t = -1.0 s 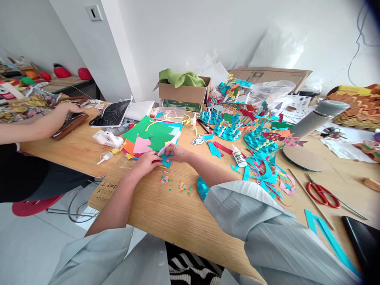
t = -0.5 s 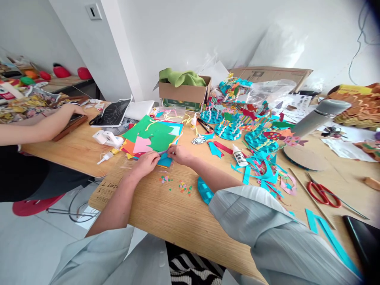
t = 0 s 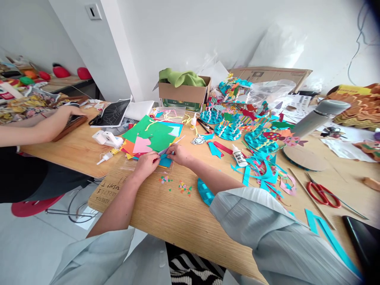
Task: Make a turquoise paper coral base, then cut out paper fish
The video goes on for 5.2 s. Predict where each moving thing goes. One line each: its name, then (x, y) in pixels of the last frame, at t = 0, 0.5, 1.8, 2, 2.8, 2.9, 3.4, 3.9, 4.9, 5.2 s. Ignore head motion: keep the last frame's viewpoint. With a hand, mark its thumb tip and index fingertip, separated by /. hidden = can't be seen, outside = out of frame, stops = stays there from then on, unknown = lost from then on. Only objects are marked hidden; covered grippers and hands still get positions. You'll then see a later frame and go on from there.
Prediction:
left hand: (159, 159)/(161, 161) (159, 158)/(161, 160) (160, 160)/(162, 159) (160, 158)/(162, 159) (159, 160)/(161, 162) (159, 158)/(160, 160) (158, 153)/(159, 152) (196, 186)/(201, 176) (209, 225)/(211, 211) (211, 225)/(211, 210)
right hand: (169, 157)/(167, 157) (168, 162)/(171, 165) (162, 160)/(163, 161) (164, 160)/(163, 161) (260, 229)/(254, 227) (264, 241)/(259, 239) (254, 245)/(249, 240) (260, 248)/(252, 239) unknown

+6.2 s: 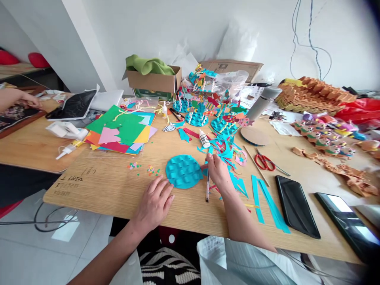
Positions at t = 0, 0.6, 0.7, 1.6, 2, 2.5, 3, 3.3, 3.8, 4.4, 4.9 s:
left hand: (172, 195)/(175, 186) (171, 194)/(175, 187) (171, 194)/(175, 186) (171, 194)/(174, 185) (171, 194)/(174, 185) (168, 191)/(170, 180) (156, 180)/(166, 162) (157, 173)/(167, 155) (159, 170)/(170, 159) (159, 171)/(170, 162) (158, 173)/(171, 163)
right hand: (208, 153)/(206, 162) (210, 153)/(208, 162) (210, 153)/(208, 162) (203, 155)/(200, 161) (197, 155)/(193, 159) (198, 155)/(195, 161) (198, 155)/(194, 161) (198, 155)/(194, 161) (200, 153)/(196, 159) (202, 153)/(197, 159) (208, 152)/(204, 164)

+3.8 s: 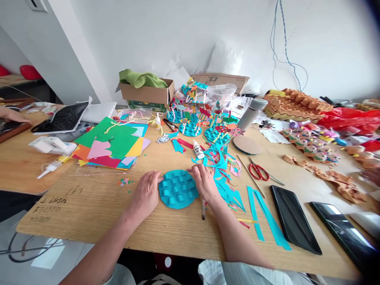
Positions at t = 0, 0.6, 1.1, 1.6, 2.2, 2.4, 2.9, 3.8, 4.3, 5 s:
left hand: (151, 186)/(163, 173) (151, 186)/(163, 177) (150, 189)/(164, 177) (152, 188)/(164, 178) (152, 189)/(164, 177) (149, 189)/(161, 174) (147, 202)/(163, 189) (149, 204)/(163, 195) (147, 204)/(161, 189) (143, 195)/(150, 184)
right hand: (194, 167)/(190, 172) (195, 166)/(191, 172) (201, 165)/(198, 177) (199, 167)/(197, 179) (198, 170)/(197, 184) (197, 170)/(197, 184) (196, 170)/(197, 185) (200, 167)/(197, 179) (198, 167)/(195, 173) (195, 177)/(197, 167)

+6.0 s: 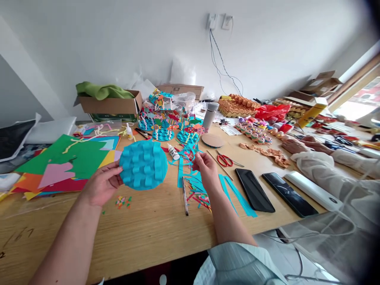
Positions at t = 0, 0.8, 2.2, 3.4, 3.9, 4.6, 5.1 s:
red-handled scissors: (229, 162) (229, 162) (227, 157) (187, 157) (184, 160) (189, 156) (182, 166)
left hand: (127, 170)/(127, 165) (126, 168)/(126, 161) (124, 169)/(123, 162) (132, 171)/(135, 164) (132, 172)/(136, 165) (127, 176)/(140, 166) (122, 168)/(124, 161)
right hand: (195, 153)/(196, 159) (199, 154)/(202, 159) (225, 146)/(226, 144) (173, 159)/(175, 156) (169, 164)/(172, 159) (177, 155)/(178, 156) (171, 162)/(172, 164)

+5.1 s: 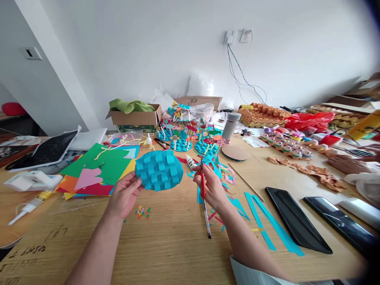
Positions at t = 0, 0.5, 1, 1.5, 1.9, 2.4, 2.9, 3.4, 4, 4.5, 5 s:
round turquoise paper coral base: (159, 170) (167, 171) (167, 172) (171, 173) (173, 170) (161, 184) (150, 184) (152, 184) (155, 186) stops
red-handled scissors: (202, 180) (210, 172) (207, 173) (206, 174) (211, 174) (195, 194) (201, 189) (184, 197) (184, 198) (184, 197) (183, 194)
left hand: (145, 177)/(146, 170) (153, 187)/(165, 178) (154, 190)/(168, 179) (159, 193)/(177, 184) (151, 184)/(148, 166) (151, 182)/(150, 173) (132, 173)/(130, 174) (136, 172)/(134, 174) (141, 174)/(138, 176) stops
right hand: (192, 174)/(193, 176) (195, 169)/(197, 173) (195, 167)/(194, 173) (191, 176)/(197, 176) (194, 173)/(200, 173) (185, 190)/(186, 193) (191, 180)/(187, 183) (172, 192)/(181, 203) (171, 191)/(178, 204) (171, 190)/(180, 205) (171, 192)/(183, 206)

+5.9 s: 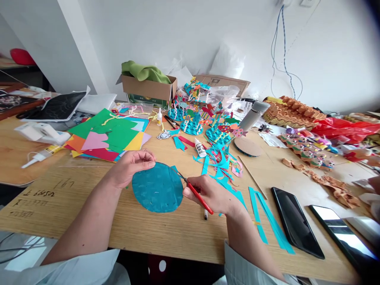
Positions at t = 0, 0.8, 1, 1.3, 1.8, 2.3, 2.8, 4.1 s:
round turquoise paper coral base: (157, 188) (157, 188) (157, 188) (157, 189) (156, 189) (156, 192) (156, 193) (163, 162)
red-handled scissors: (194, 191) (191, 190) (191, 190) (191, 191) (192, 191) (192, 195) (192, 195) (200, 175)
left hand: (157, 163)/(153, 165) (159, 165)/(156, 166) (159, 165)/(156, 166) (159, 166)/(155, 167) (159, 167)/(155, 169) (160, 169)/(156, 170) (159, 171)/(156, 172) (148, 146)/(145, 148)
right hand: (178, 193)/(197, 196) (175, 192)/(195, 197) (175, 191)/(195, 198) (175, 192)/(196, 198) (177, 193)/(197, 200) (176, 196)/(197, 203) (176, 198)/(198, 202) (180, 172)/(188, 177)

